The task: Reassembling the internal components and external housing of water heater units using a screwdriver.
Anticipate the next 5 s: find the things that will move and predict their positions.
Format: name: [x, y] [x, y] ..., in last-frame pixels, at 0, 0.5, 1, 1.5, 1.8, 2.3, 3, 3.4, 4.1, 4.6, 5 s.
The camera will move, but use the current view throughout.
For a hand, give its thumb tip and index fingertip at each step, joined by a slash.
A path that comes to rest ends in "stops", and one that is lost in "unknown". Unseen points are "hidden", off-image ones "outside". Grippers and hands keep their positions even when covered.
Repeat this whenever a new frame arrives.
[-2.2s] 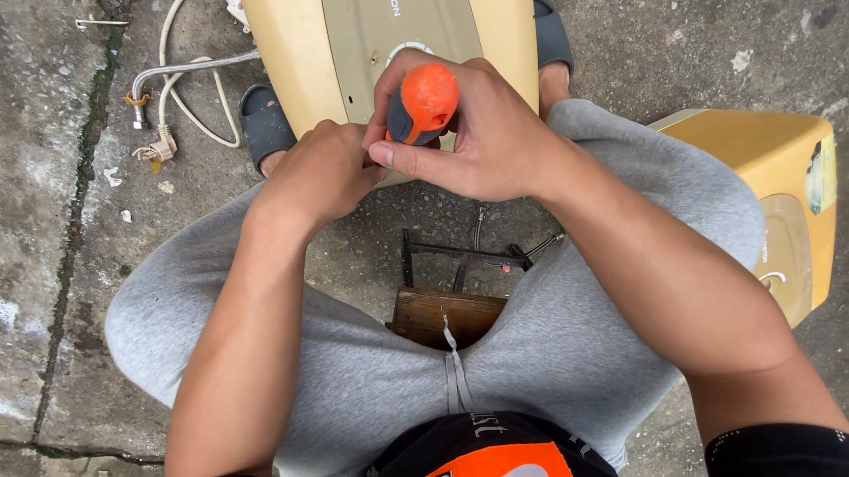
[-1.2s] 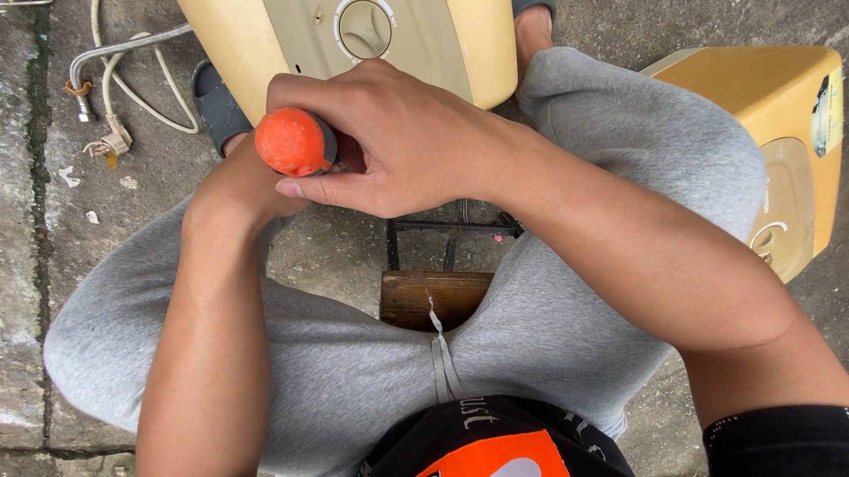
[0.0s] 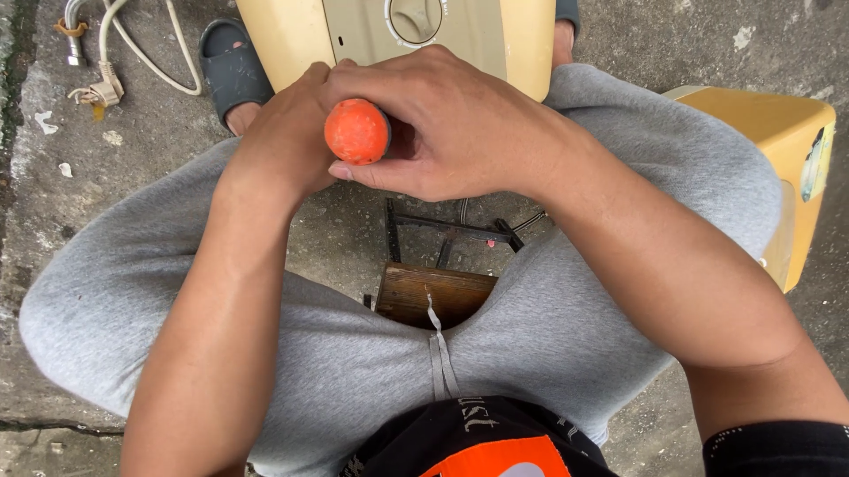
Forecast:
orange and dark blue screwdriver: [359, 133] [363, 143] [351, 148] [380, 178] [358, 156] [393, 168] [383, 135] [387, 163] [412, 164] [404, 165] [395, 168]
left hand: [360, 150]/[360, 105] [371, 140]/[364, 35] [378, 146]/[374, 37] [389, 146]/[378, 39] [380, 140]/[379, 32] [383, 137]/[377, 32] [391, 145]/[388, 40] [373, 133]/[382, 42] [386, 150]/[387, 47] [388, 154]/[390, 52] [388, 152]/[383, 49]
right hand: [350, 173]/[340, 122] [372, 190]/[318, 130] [384, 193]/[319, 137] [433, 220]/[357, 171] [371, 194]/[322, 130] [429, 201]/[367, 141] [391, 172]/[351, 127] [425, 171]/[359, 137] [387, 198]/[364, 152] [398, 201]/[342, 146] [394, 197]/[347, 140]

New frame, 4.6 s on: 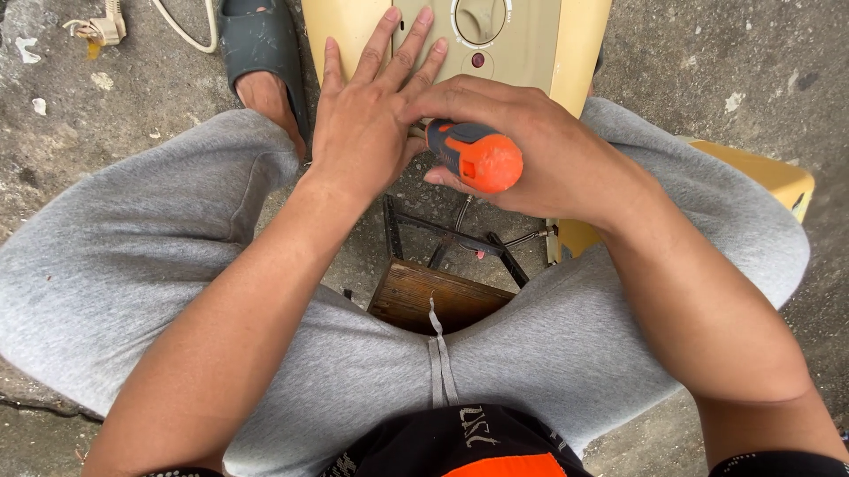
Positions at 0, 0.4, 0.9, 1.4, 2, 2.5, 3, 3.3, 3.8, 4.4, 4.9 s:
orange and dark blue screwdriver: [463, 148] [452, 149] [466, 148] [445, 142] [445, 153] [426, 150] [437, 162] [443, 147] [445, 154] [442, 163] [459, 173]
right hand: [446, 184]/[408, 118] [442, 180]/[413, 114] [485, 189]/[428, 126] [487, 183]/[472, 122] [471, 203]/[441, 136] [462, 185]/[458, 121] [417, 194]/[461, 112] [455, 190]/[436, 131] [446, 190]/[466, 131] [504, 208]/[430, 170] [468, 235]/[432, 160]

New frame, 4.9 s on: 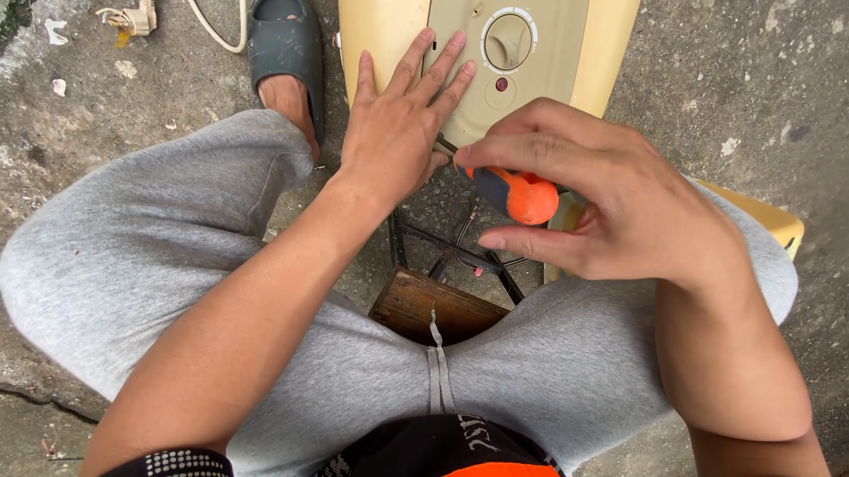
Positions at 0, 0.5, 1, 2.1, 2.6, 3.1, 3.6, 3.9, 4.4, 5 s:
orange and dark blue screwdriver: [494, 183] [466, 169] [470, 169] [450, 140] [449, 144] [440, 129] [452, 110] [445, 114] [444, 122] [444, 114]
left hand: [436, 158]/[467, 63] [432, 165]/[451, 67] [431, 137]/[453, 75] [404, 155]/[422, 63] [405, 154]/[418, 64] [413, 148]/[422, 59] [414, 140]/[424, 51] [415, 134]/[427, 40] stops
right hand: [495, 244]/[470, 168] [458, 191]/[428, 112] [487, 181]/[495, 137] [438, 153]/[459, 94] [476, 151]/[472, 105] [437, 105]/[483, 91] [446, 132]/[474, 73] [451, 109]/[481, 88] [448, 131]/[461, 87] [429, 129]/[458, 81]

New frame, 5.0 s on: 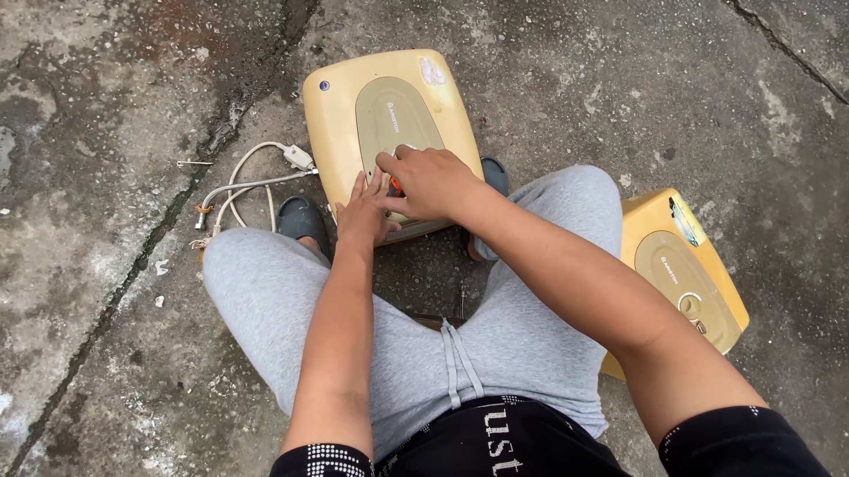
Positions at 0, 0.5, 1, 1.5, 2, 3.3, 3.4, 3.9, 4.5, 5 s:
orange and dark blue screwdriver: [394, 189] [397, 188] [391, 198] [387, 189] hidden hidden hidden hidden hidden [494, 154]
right hand: [387, 196]/[397, 174] [385, 179]/[421, 173] [395, 180]/[419, 182] [384, 193]/[406, 181] [415, 208]/[409, 194] [398, 207]/[407, 202] [392, 193]/[409, 203] [388, 190]/[401, 187] [402, 193]/[402, 181] [539, 170]/[533, 139]

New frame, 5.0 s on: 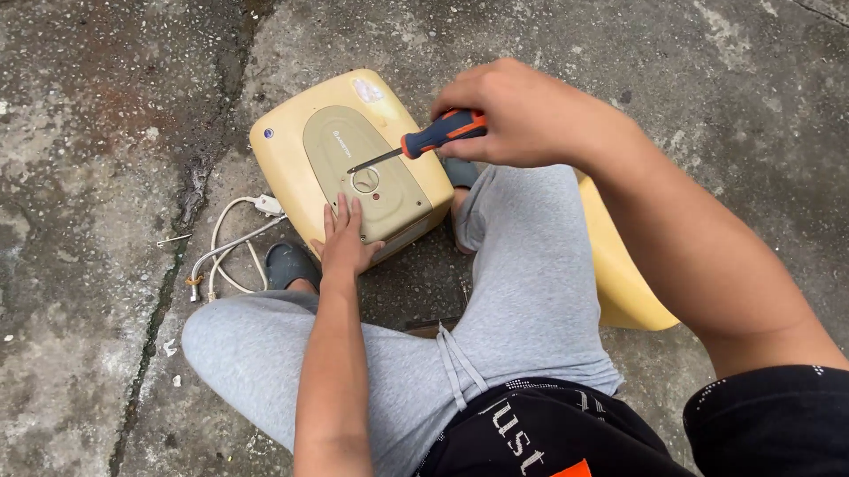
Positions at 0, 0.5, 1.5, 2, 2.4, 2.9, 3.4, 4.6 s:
orange and dark blue screwdriver: [413, 147] [742, 233] [805, 263] [656, 251] [596, 250] [543, 263] [476, 231] [398, 184]
small metal screw: [350, 171] [663, 210] [670, 239] [532, 284] [477, 270] [430, 249] [418, 211] hidden
left hand: [382, 246]/[356, 199] [384, 244]/[374, 195] [497, 244]/[501, 219] [515, 297]/[522, 285] [453, 262]/[464, 247] [416, 251]/[420, 232] [418, 204]/[422, 209] [415, 178]/[404, 161]
right hand: [460, 148]/[445, 120] [778, 236]/[789, 234] outside [725, 225]/[711, 217] [660, 237]/[650, 218] [586, 293]/[583, 252] [491, 261]/[484, 239] [393, 204]/[392, 185]

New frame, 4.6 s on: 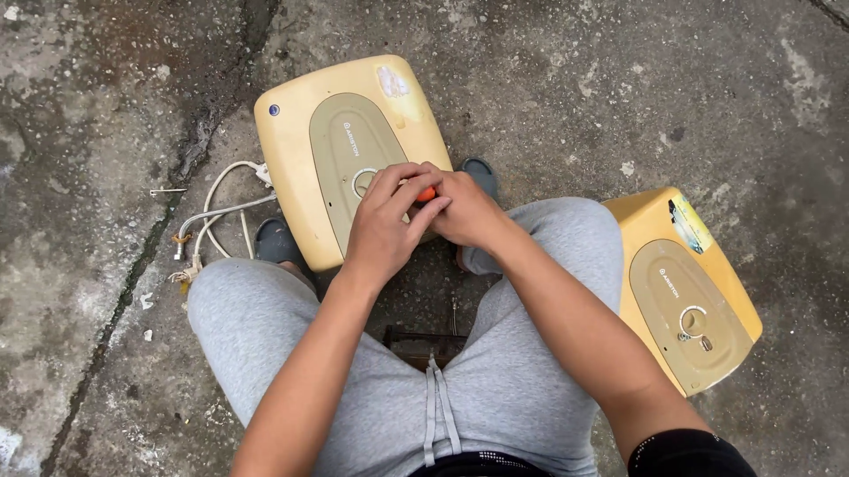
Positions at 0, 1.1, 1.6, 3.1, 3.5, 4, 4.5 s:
right hand: [413, 214]/[416, 192] [428, 221]/[431, 209] [419, 221]/[415, 206] [423, 214]/[424, 199] [423, 218]/[431, 194] [424, 211]/[427, 185] [431, 212]/[429, 180]

